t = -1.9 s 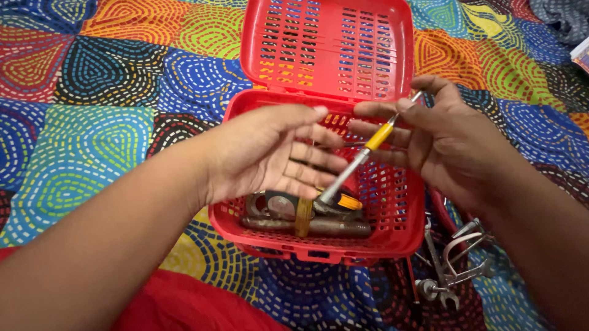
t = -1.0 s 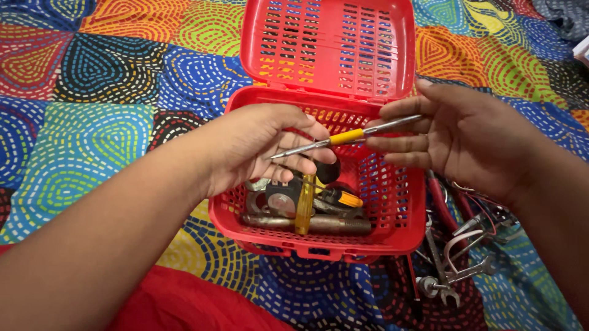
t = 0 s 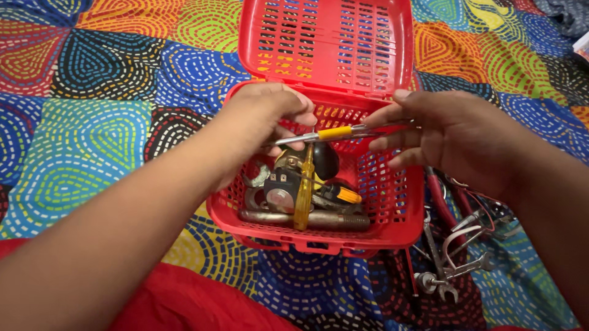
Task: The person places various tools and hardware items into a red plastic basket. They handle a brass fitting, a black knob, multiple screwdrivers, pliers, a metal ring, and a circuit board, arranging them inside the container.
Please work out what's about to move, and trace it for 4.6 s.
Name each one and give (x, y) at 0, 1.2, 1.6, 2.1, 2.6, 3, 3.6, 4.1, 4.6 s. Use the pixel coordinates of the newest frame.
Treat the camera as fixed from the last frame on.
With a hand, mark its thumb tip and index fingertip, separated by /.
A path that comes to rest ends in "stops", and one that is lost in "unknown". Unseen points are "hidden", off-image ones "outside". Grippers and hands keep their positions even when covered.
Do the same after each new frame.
metal screwdriver shaft with yellow sleeve: (335, 133) (324, 135) (316, 133) stops
small translucent plastic box: hidden hidden hidden hidden hidden hidden hidden (419, 86) (344, 150)
left hand: (294, 103)/(305, 113) (312, 128)/(309, 132) (297, 88)/(305, 99) (288, 84)/(303, 92) (289, 86)/(302, 94) (290, 87)/(302, 94) stops
right hand: (403, 95)/(377, 119) (438, 92)/(443, 115) (405, 144)/(398, 146) (387, 203)/(381, 192) (387, 199)/(379, 192) (388, 185)/(383, 177) (415, 124)/(412, 128) (417, 100)/(414, 101) (345, 160)/(342, 159)

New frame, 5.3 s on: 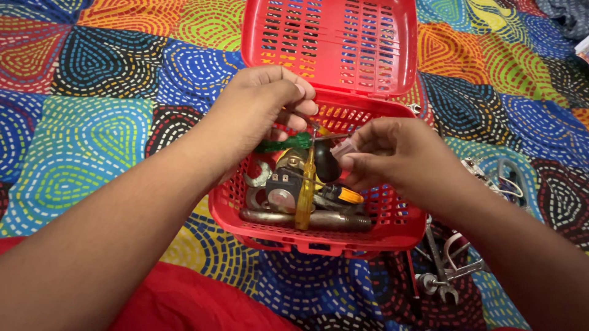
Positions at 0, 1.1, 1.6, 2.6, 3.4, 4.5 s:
small translucent plastic box: (344, 149) (330, 150) (325, 149) (324, 158) (319, 182) (319, 182)
left hand: (295, 90)/(307, 97) (324, 141)/(322, 145) (326, 142)/(326, 153) (317, 130)/(324, 142) (293, 82)/(307, 91) (292, 85)/(307, 93)
right hand: (347, 160)/(345, 158) (348, 156)/(335, 142) (345, 155)/(334, 132) (339, 165)/(327, 140) (449, 75)/(449, 113) (401, 181)/(396, 189)

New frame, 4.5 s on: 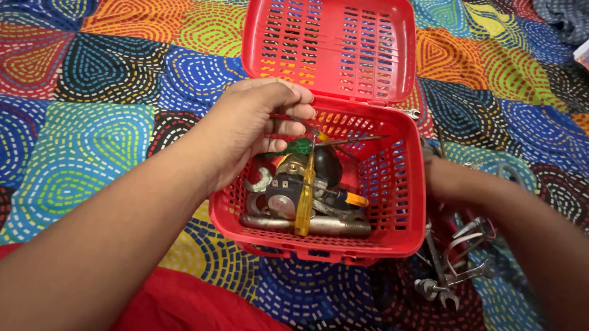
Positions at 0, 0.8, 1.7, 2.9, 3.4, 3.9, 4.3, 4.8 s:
red and black pencil: (410, 278) (427, 172) (364, 171) (297, 223) stops
left hand: (293, 90)/(307, 98) (291, 92)/(307, 100) (289, 88)/(306, 99) (290, 88)/(307, 101) (287, 86)/(307, 97) (281, 73)/(304, 96) stops
right hand: (403, 183)/(397, 192) (444, 100)/(427, 130) (402, 158)/(394, 149) (338, 199)/(345, 198) (432, 111)/(440, 140) (421, 216)/(432, 215) (412, 231)/(417, 219) (420, 230)/(418, 213)

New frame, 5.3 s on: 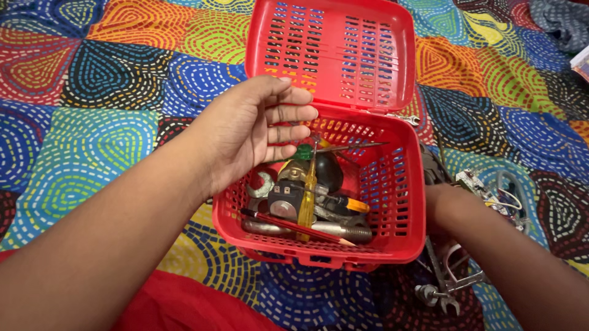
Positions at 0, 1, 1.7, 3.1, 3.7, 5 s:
steel open-ended wrench: (436, 266) (442, 249) (437, 207) (363, 139) (351, 132) (317, 189)
left hand: (284, 80)/(306, 102) (285, 81)/(308, 101) (282, 82)/(305, 100) (324, 134)/(340, 132) (312, 138)/(324, 123) (302, 172)/(295, 167)
right hand: (416, 240)/(405, 219) (397, 219)/(391, 201) (427, 164)/(419, 165) (413, 116)/(403, 116) (390, 140)/(382, 133) (328, 203)/(313, 185)

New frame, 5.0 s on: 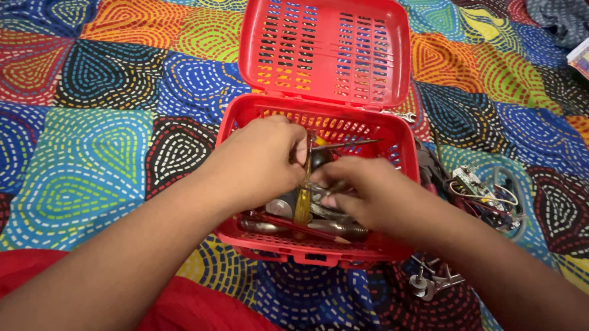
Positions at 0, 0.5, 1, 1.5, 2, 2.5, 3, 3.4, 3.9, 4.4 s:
steel open-ended wrench: (313, 188) (297, 187) (293, 183) (289, 180) stops
red-handled pliers: (433, 179) (433, 179) (433, 179) (433, 179) (433, 179) (433, 179) (437, 214) (434, 227) (436, 228) (434, 205)
left hand: (298, 170)/(291, 165) (296, 164)/(293, 161) (297, 161)/(294, 158) (306, 111)/(312, 121) (275, 62)/(312, 104) (273, 57)/(315, 104) (274, 61)/(313, 107) (277, 60)/(315, 105) (276, 59)/(314, 101) (277, 59)/(312, 100)
right hand: (325, 201)/(309, 183) (326, 209)/(298, 193) (350, 187)/(338, 190) (389, 129)/(407, 165) (421, 145)/(423, 147) (401, 181)/(400, 164) (408, 197)/(400, 173) (380, 205)/(374, 185) (390, 182)/(378, 182) (402, 165)/(401, 163)

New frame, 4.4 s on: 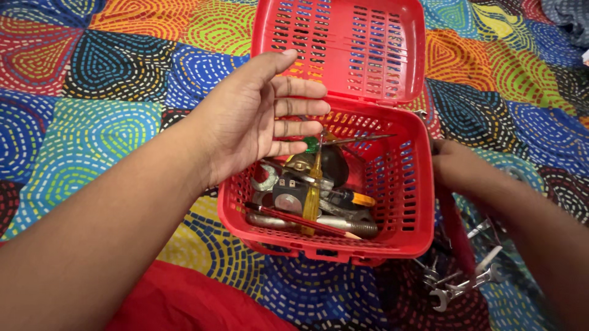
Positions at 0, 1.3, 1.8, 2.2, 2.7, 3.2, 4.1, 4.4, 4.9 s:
red-handled pliers: (447, 202) (398, 163) (378, 170) (374, 170) (374, 158) (371, 168) (353, 168) (328, 179) (325, 179)
left hand: (288, 51)/(322, 93) (313, 78)/(331, 112) (329, 180)/(338, 143) (332, 170)/(333, 141) (334, 148)/(322, 150) (337, 169)/(331, 157) (316, 157)/(311, 134) (315, 157)/(309, 141) (314, 160)/(310, 143)
right hand: (411, 163)/(409, 161) (370, 182)/(361, 143) (361, 195)/(353, 134) (369, 198)/(370, 160) (378, 178)/(364, 160) (365, 185)/(376, 172) (358, 190)/(344, 142) (336, 200)/(322, 162) (334, 231)/(312, 160)

